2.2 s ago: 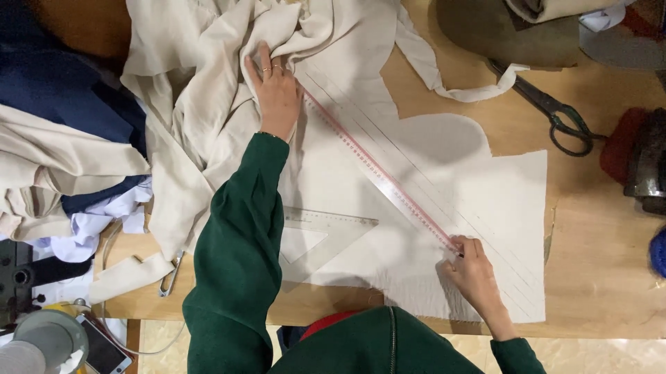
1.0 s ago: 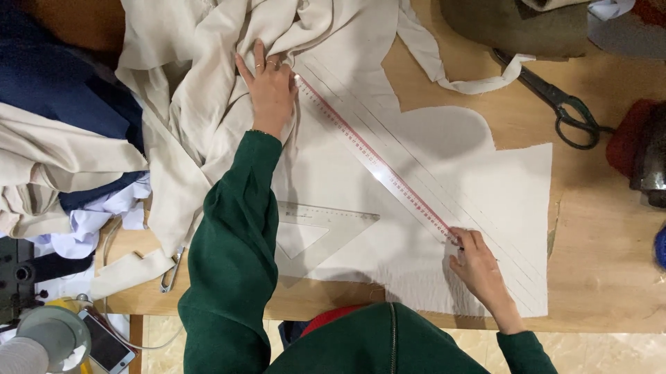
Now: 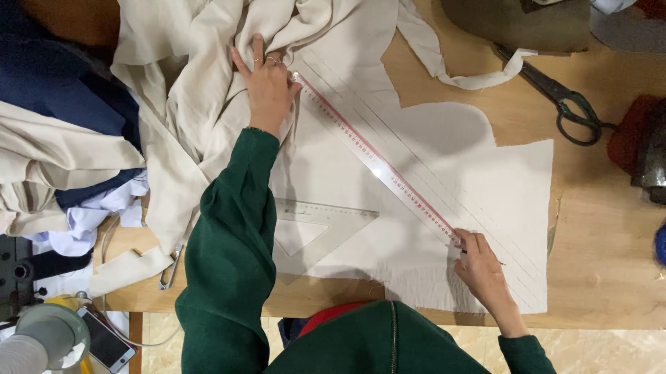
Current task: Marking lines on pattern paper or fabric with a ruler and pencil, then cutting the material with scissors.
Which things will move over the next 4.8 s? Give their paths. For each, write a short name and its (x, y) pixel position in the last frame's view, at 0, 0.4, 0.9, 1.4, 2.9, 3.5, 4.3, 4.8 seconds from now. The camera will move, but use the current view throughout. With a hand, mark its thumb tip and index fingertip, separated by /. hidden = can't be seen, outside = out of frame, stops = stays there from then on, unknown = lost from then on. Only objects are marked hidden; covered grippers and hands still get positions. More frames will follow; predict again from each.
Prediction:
clear ruler with red markings: (375, 163) (374, 163) (379, 165) (368, 154) (371, 157) (384, 170) (494, 174) (556, 175)
dark pencil: (480, 252) (479, 252) (414, 158) (312, 72) (313, 89) (471, 249) hidden hidden
left hand: (299, 86)/(282, 78) (299, 88)/(282, 77) (297, 85)/(293, 84) (298, 90)/(290, 88) (325, 109)/(297, 87) (359, 158)/(342, 138) (455, 301)/(448, 278) (483, 303)/(468, 279)
right hand: (461, 263)/(455, 232) (459, 262)/(455, 231) (426, 149)/(408, 143) (317, 67)/(310, 68) (316, 76)/(313, 84) (448, 261)/(465, 239) (544, 275)/(554, 257) (591, 267)/(606, 253)

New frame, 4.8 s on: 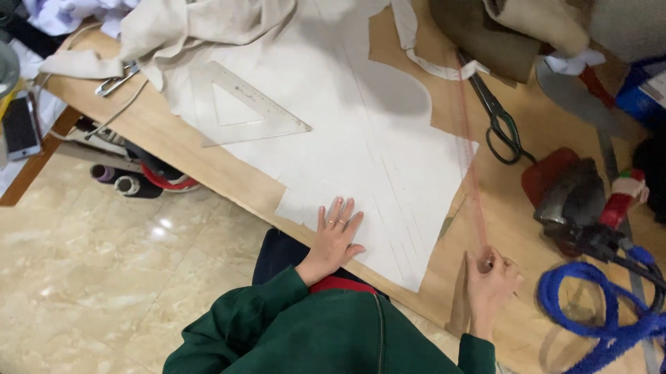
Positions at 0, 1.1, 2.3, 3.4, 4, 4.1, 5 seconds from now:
dark pencil: hidden (183, 188) (114, 126) (12, 92) (41, 140) hidden hidden
left hand: (367, 248)/(362, 214) (40, 151)/(40, 148) (51, 94)/(51, 92) (15, 118)/(32, 127) (8, 151)/(27, 154) outside/(1, 149) (77, 180)/(88, 177)
right hand: (470, 254)/(488, 250) (170, 187)/(178, 193) (108, 106)/(119, 113) outside/(21, 93) (48, 142)/(50, 137) (45, 113)/(52, 112) (6, 66)/(5, 60)

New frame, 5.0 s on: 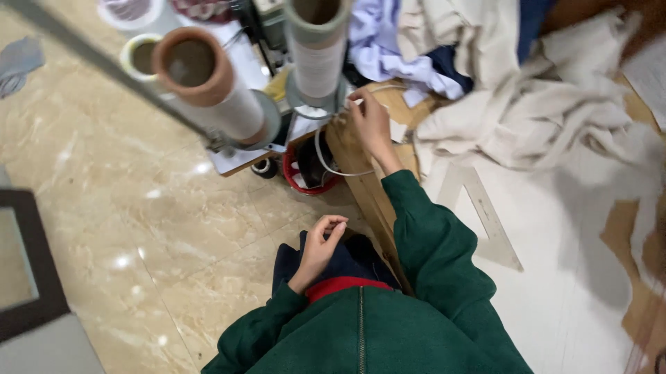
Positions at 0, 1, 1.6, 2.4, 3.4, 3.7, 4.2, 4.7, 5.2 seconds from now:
large black tailor scissors: (662, 327) (662, 327) outside outside outside outside outside outside outside
left hand: (344, 223)/(347, 220) outside outside outside outside outside outside outside outside
right hand: (350, 103)/(350, 97) outside outside outside outside outside outside outside outside

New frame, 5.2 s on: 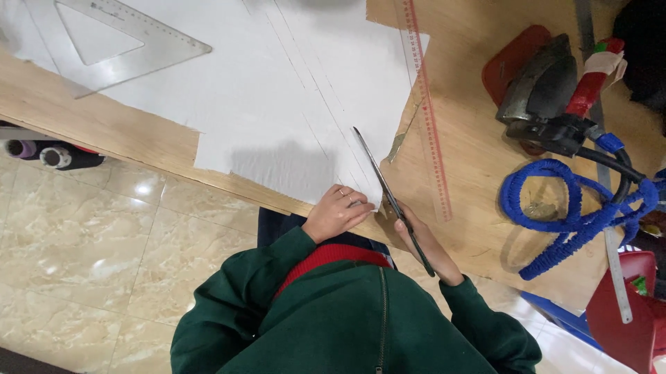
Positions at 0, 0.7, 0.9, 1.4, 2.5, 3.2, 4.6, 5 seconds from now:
large black tailor scissors: (392, 202) (380, 175) (377, 173) (369, 153) (350, 115) (347, 109) (328, 75) (326, 73)
left hand: (371, 211)/(370, 209) (370, 213)/(371, 209) (370, 213)/(371, 209) (371, 212)/(369, 209) (287, 168)/(288, 161) (286, 163)/(284, 155) (335, 158)/(327, 122) (334, 158)/(327, 122)
right hand: (392, 216)/(386, 195) (381, 186)/(372, 171) (376, 183)/(370, 170) (370, 165)/(368, 155) (354, 121)/(347, 129) (350, 115)/(344, 125) (329, 78)/(330, 92) (330, 68)/(323, 93)

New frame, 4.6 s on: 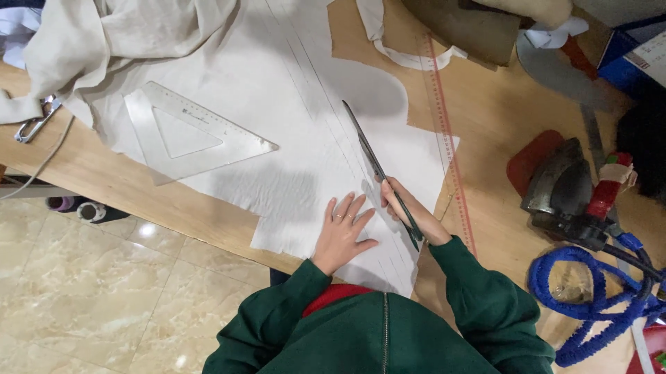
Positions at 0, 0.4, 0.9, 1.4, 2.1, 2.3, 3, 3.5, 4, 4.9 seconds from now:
large black tailor scissors: (380, 173) (380, 173) (368, 148) (365, 140) (352, 114) (348, 104) (341, 94) (341, 92) (330, 69) (322, 51)
right hand: (384, 180)/(377, 184) (386, 172)/(373, 187) (369, 146)/(364, 163) (367, 136)/(361, 155) (350, 111)/(349, 133) (344, 102)/(346, 124) (334, 92)/(344, 112) (339, 89)/(340, 113) (322, 62)/(329, 89) (312, 38)/(313, 66)

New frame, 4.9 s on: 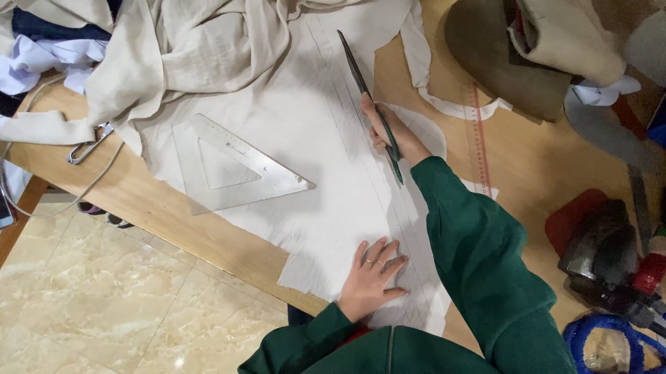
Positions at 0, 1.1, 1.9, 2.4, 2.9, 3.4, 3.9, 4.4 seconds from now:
large black tailor scissors: (369, 102) (362, 80) (485, 323) outside outside outside outside outside
left hand: (407, 291)/(404, 260) (408, 293)/(405, 260) (405, 297)/(400, 262) (437, 368)/(436, 346) (439, 353)/(437, 351) stops
right hand: (364, 93)/(357, 112) (354, 72)/(369, 99) (486, 336)/(473, 317) outside outside outside outside outside

